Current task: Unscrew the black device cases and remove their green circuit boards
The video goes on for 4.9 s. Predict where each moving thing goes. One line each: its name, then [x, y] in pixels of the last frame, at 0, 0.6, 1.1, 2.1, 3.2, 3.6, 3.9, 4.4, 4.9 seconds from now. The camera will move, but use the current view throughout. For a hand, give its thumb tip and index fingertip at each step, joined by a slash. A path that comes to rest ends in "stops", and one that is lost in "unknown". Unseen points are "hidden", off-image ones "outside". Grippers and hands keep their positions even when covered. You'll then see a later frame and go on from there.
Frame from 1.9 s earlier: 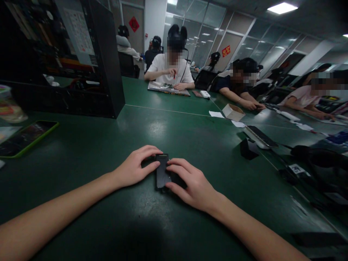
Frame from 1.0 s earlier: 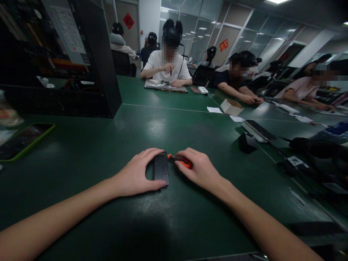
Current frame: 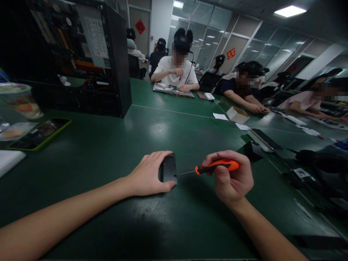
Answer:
orange and black screwdriver: [207, 169] [210, 170] [212, 170] [217, 161] [209, 170] [214, 165] [218, 163] [214, 160] [215, 161]
black case with green circuit board: [169, 172] [170, 172] [170, 171] [175, 182] [174, 181] stops
flat black case lid: [170, 169] [170, 169] [171, 168] [175, 178] stops
left hand: [174, 185]/[174, 154] [176, 189]/[173, 151] [175, 188]/[173, 150] [170, 188]/[176, 172] stops
right hand: [218, 168]/[219, 155] [218, 169]/[220, 161] [220, 171]/[221, 163] [221, 155]/[224, 140] [204, 176]/[228, 164] [207, 172]/[233, 152] [203, 171]/[230, 153] [199, 172]/[222, 149] [200, 171]/[234, 150]

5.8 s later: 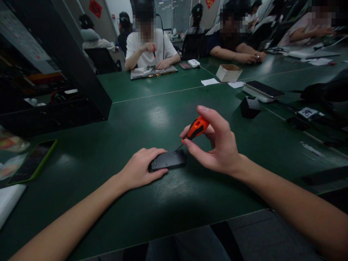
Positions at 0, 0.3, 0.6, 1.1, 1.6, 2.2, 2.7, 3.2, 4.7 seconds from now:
orange and black screwdriver: [192, 133] [189, 143] [187, 145] [186, 145] [182, 145] [184, 144] [185, 140] [186, 140] [189, 140]
right hand: [186, 147]/[200, 111] [184, 155]/[203, 118] [182, 159]/[199, 124] [181, 158]/[198, 125] [179, 158]/[190, 125] [182, 155]/[188, 125] [182, 151]/[189, 117] [182, 151]/[188, 116] [185, 150]/[190, 131]

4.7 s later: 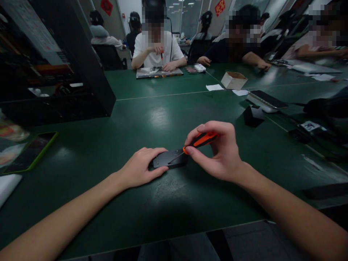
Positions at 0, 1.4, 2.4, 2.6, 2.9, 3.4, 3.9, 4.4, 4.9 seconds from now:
orange and black screwdriver: [195, 144] [206, 135] [191, 143] [187, 146] [188, 149] [190, 140] stops
black case with green circuit board: [168, 161] [164, 160] [159, 160] [157, 162] [157, 161] [158, 161] [157, 162] [157, 161] [156, 157]
flat black case lid: [167, 157] [164, 155] [158, 156] [156, 157] [157, 156] [157, 156] [157, 157] [156, 157] [155, 154]
left hand: [167, 169]/[169, 154] [162, 163]/[164, 151] [162, 163]/[163, 150] [163, 164]/[163, 150] [163, 165]/[163, 150] [163, 165]/[163, 151] [162, 164]/[163, 151] [161, 165]/[162, 151] [160, 161]/[161, 148]
right hand: [189, 153]/[197, 134] [202, 129]/[210, 122] [186, 139]/[193, 137] [183, 147]/[186, 145] [188, 146]/[188, 147] [190, 132]/[192, 140] [188, 131]/[192, 141] [185, 136]/[188, 143] [186, 134]/[190, 143]

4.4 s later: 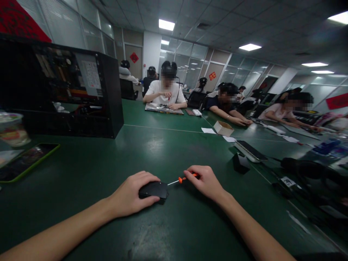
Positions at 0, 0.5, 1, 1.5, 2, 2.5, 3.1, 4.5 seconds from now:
orange and black screwdriver: [185, 178] [186, 177] [183, 180] [185, 181] [184, 180] [179, 184] [180, 184] [172, 195]
left hand: [157, 199]/[161, 184] [157, 194]/[160, 180] [156, 190]/[159, 177] [156, 191]/[160, 177] [157, 191]/[159, 176] [157, 191]/[160, 177] stops
right hand: [184, 172]/[186, 179] [185, 170]/[188, 179] [179, 179]/[182, 184] [179, 183]/[184, 186] [179, 183]/[184, 186] [177, 187]/[181, 191] [177, 187]/[180, 189] [168, 201]/[172, 201]

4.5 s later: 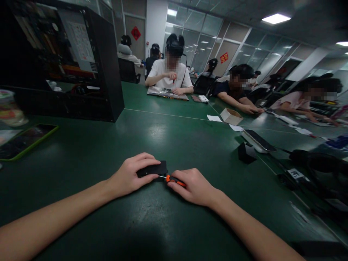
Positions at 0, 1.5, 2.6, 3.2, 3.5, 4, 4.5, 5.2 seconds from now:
orange and black screwdriver: [172, 180] [174, 178] [175, 164] [178, 165] stops
black case with green circuit board: [152, 174] [152, 173] [149, 170] [144, 175] [155, 171] [239, 161] [274, 188] [277, 188]
flat black case lid: [152, 169] [152, 168] [142, 156] [141, 155] [142, 155] [142, 155] [150, 166] [156, 160]
left hand: [156, 175]/[161, 164] [155, 173]/[162, 163] [146, 154]/[146, 151] [144, 153]/[140, 153] [143, 152]/[139, 152] [143, 150]/[141, 152] [152, 164]/[151, 161] [153, 162]/[156, 163]
right hand: [168, 185]/[172, 185] [169, 183]/[175, 183] [177, 167]/[176, 163] [147, 189]/[151, 169] [158, 182]/[161, 166] [239, 166]/[242, 159] [259, 182]/[266, 170] [161, 166]/[154, 165]

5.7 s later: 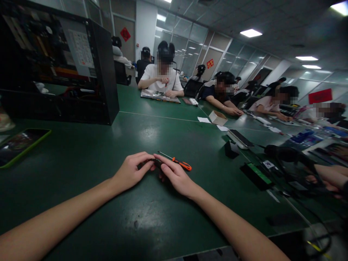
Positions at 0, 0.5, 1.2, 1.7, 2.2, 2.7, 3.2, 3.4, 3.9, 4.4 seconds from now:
flat black case lid: [157, 163] [255, 167] [251, 170] [253, 171] [256, 171] [251, 170] [252, 171] [254, 171] stops
left hand: [153, 162]/[157, 162] [155, 170]/[159, 171] [155, 173]/[159, 175] [156, 174]/[160, 176] stops
right hand: [161, 165]/[152, 156] [251, 167]/[251, 160] [252, 169]/[253, 164] [256, 170]/[254, 166] [255, 170]/[258, 160] [246, 170]/[245, 162] [246, 170]/[245, 162] [248, 166]/[245, 164] [255, 161]/[242, 159] [248, 163]/[246, 155]

